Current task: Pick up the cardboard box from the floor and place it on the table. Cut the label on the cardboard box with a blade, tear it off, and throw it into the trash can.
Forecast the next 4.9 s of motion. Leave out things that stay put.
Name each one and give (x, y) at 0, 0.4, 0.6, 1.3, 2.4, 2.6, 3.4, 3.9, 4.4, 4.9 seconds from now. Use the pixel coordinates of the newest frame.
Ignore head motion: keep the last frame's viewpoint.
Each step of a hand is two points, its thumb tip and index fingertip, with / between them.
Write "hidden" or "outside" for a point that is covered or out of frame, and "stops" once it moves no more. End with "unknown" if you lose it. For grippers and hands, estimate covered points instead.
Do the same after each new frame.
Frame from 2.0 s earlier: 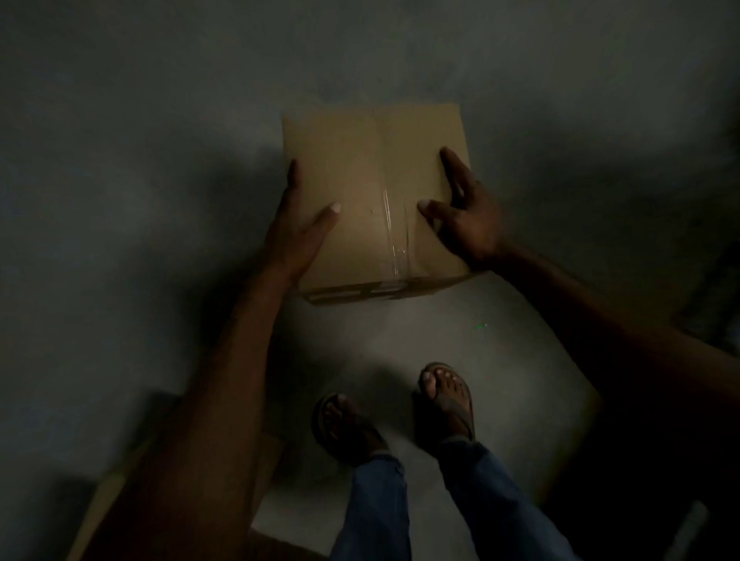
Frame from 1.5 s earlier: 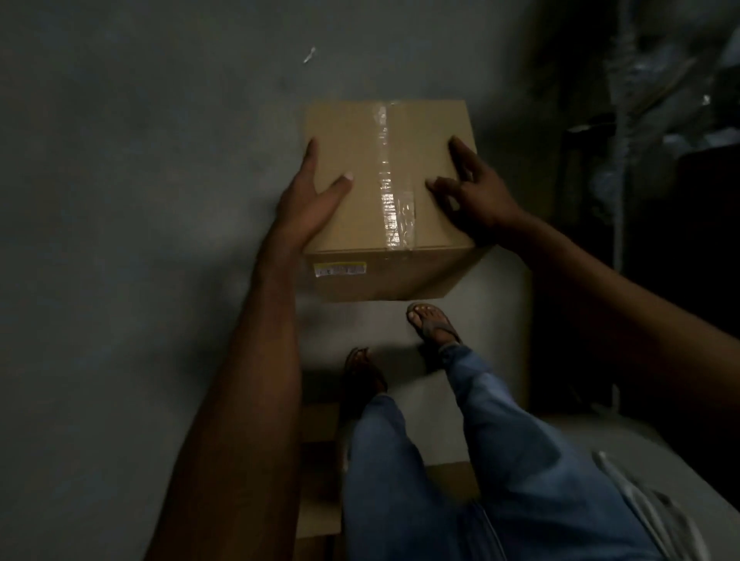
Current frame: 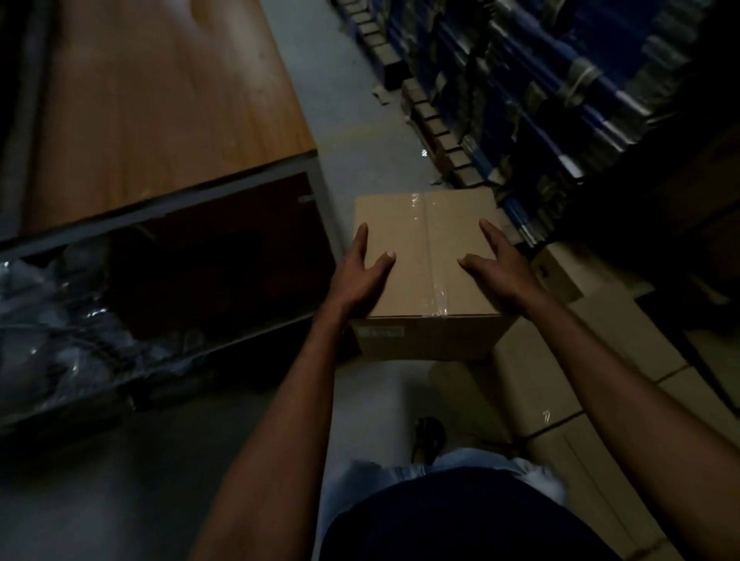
taped cardboard box: (430, 272) (439, 156) (439, 105) outside outside outside outside outside outside outside
yellow and white barcode label: (380, 331) (386, 200) (384, 144) outside outside outside outside outside outside outside
left hand: (394, 251)/(362, 223) (412, 123)/(386, 98) (414, 64)/(391, 42) outside outside outside outside outside outside outside
right hand: (460, 255)/(484, 216) (472, 136)/(502, 109) (475, 79)/(506, 56) outside outside outside outside outside outside outside

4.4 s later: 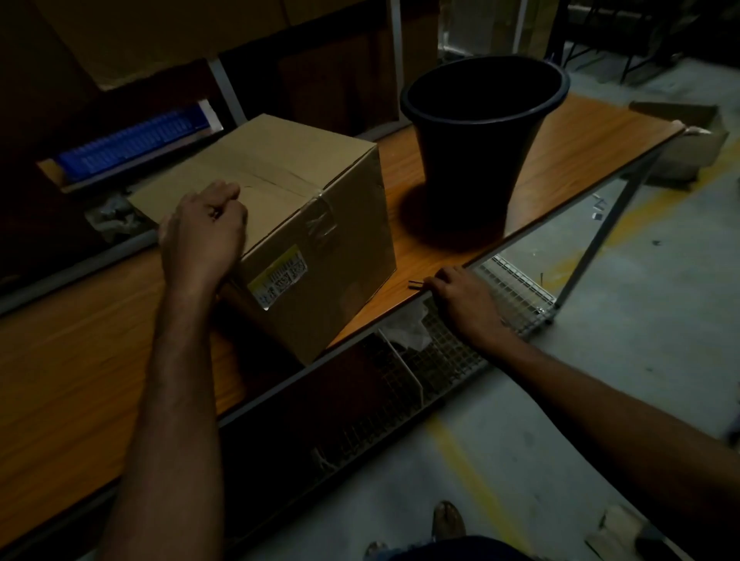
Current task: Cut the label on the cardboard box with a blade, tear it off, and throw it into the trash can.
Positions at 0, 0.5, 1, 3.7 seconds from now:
taped cardboard box: (283, 226) (279, 228) (268, 220) hidden
small metal blade: (419, 285) (382, 213) (359, 251) hidden
yellow and white barcode label: (277, 276) (283, 277) (302, 267) hidden
left hand: (233, 200)/(231, 178) (256, 198)/(265, 176) (266, 186)/(274, 170) unknown
right hand: (436, 291)/(430, 278) (395, 225)/(385, 213) (364, 262)/(359, 257) unknown

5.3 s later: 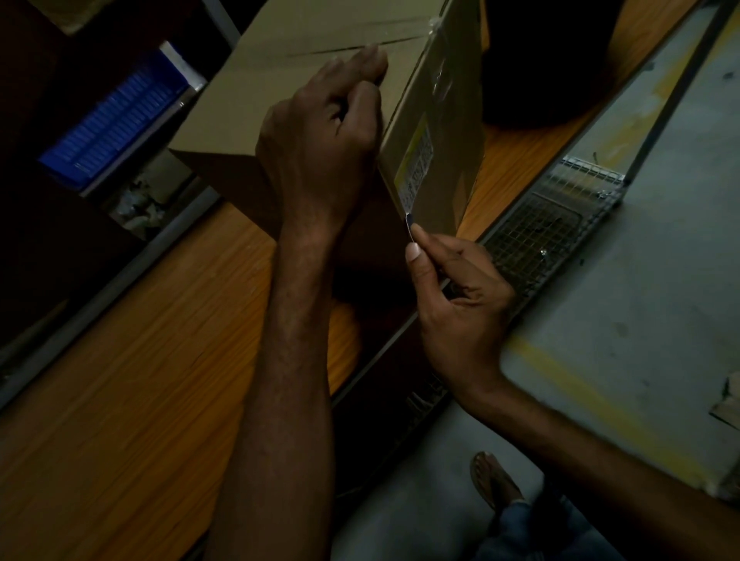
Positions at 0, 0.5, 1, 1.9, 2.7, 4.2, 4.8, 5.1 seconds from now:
taped cardboard box: hidden hidden (352, 124) (350, 124) (349, 112) (346, 111) (352, 106) (353, 103)
small metal blade: hidden hidden (417, 217) (409, 210) (440, 191) (514, 153) stops
yellow and white barcode label: hidden hidden (415, 161) (415, 158) (416, 156) (414, 163) (421, 153) (439, 150)

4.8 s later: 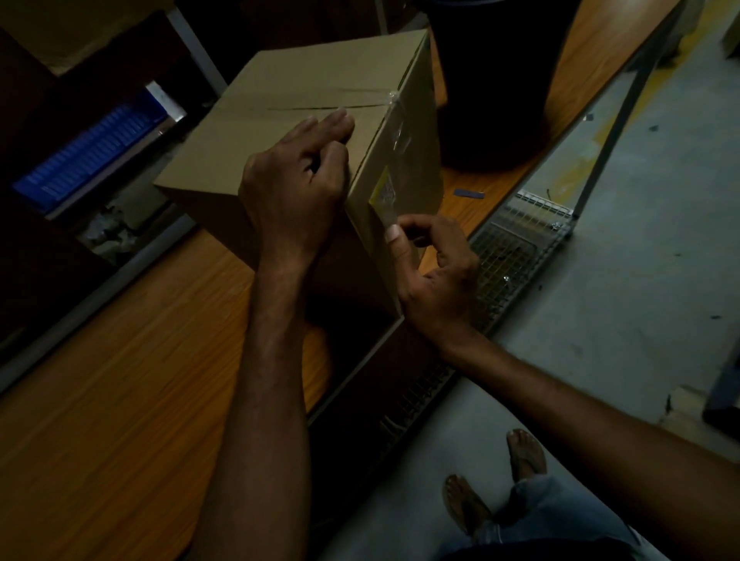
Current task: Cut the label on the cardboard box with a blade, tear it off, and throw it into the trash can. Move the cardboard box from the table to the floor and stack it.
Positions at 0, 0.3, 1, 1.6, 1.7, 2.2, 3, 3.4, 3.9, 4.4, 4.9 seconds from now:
taped cardboard box: (324, 160) (325, 157) (338, 155) (358, 155) (359, 153) (366, 151) (346, 145) (337, 149) (345, 146) (367, 128) (369, 125)
yellow and white barcode label: (384, 199) (399, 197) (487, 18) outside outside hidden hidden hidden hidden hidden hidden
right hand: (396, 231)/(398, 221) (424, 216)/(420, 217) (528, 11)/(525, 5) outside outside outside (375, 265)/(373, 205) (370, 276)/(373, 216) (378, 242)/(374, 189) (385, 252)/(371, 197) (388, 280)/(383, 212)

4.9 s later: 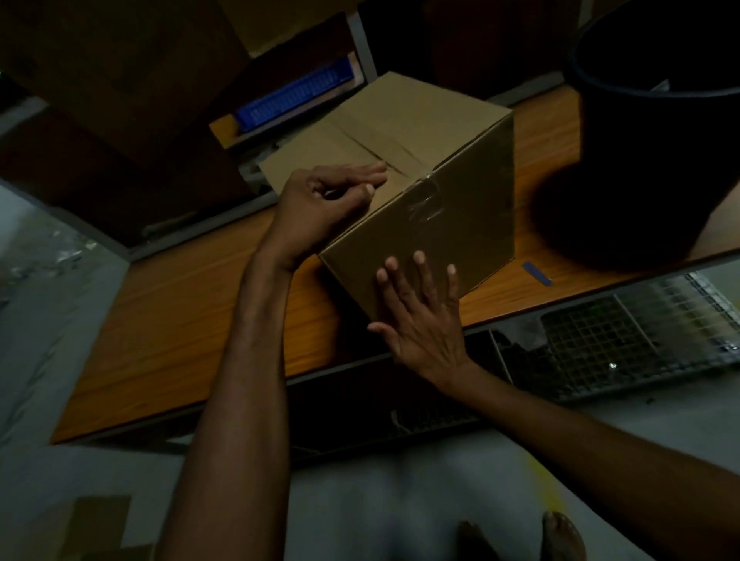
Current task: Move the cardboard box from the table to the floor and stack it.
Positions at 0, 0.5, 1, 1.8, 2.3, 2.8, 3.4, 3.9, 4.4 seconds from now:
taped cardboard box: (402, 191) (395, 196) (384, 208) (381, 212) (384, 204) (374, 210) stops
right hand: (372, 320)/(387, 266) (352, 300)/(379, 238) (356, 330)/(374, 276) (377, 302)/(398, 254) (354, 283)/(378, 236) (364, 314)/(384, 267) (359, 292)/(387, 249) (364, 304)/(403, 261) (391, 318)/(402, 282)

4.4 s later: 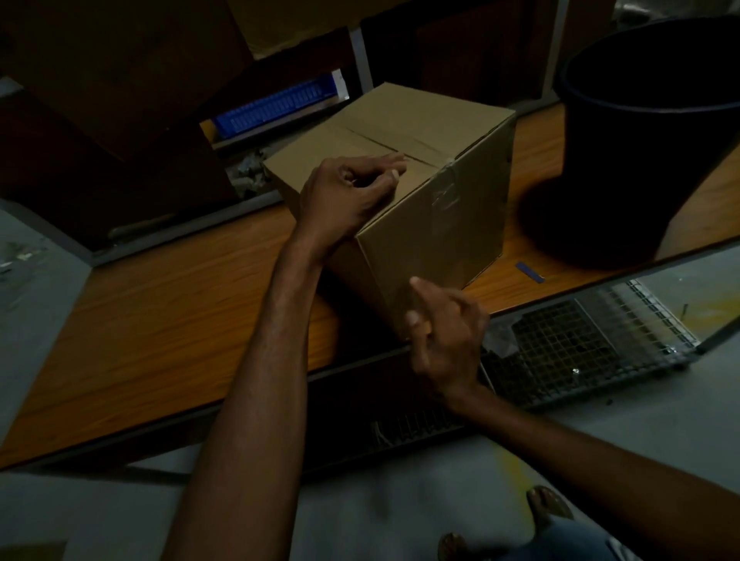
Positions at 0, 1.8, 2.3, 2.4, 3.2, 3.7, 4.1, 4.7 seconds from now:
taped cardboard box: (402, 197) (167, 321) outside outside outside outside outside outside
left hand: (392, 174)/(401, 163) (28, 314)/outside outside outside outside outside outside outside
right hand: (413, 306)/(419, 273) (149, 235)/(160, 182) outside outside outside outside outside outside

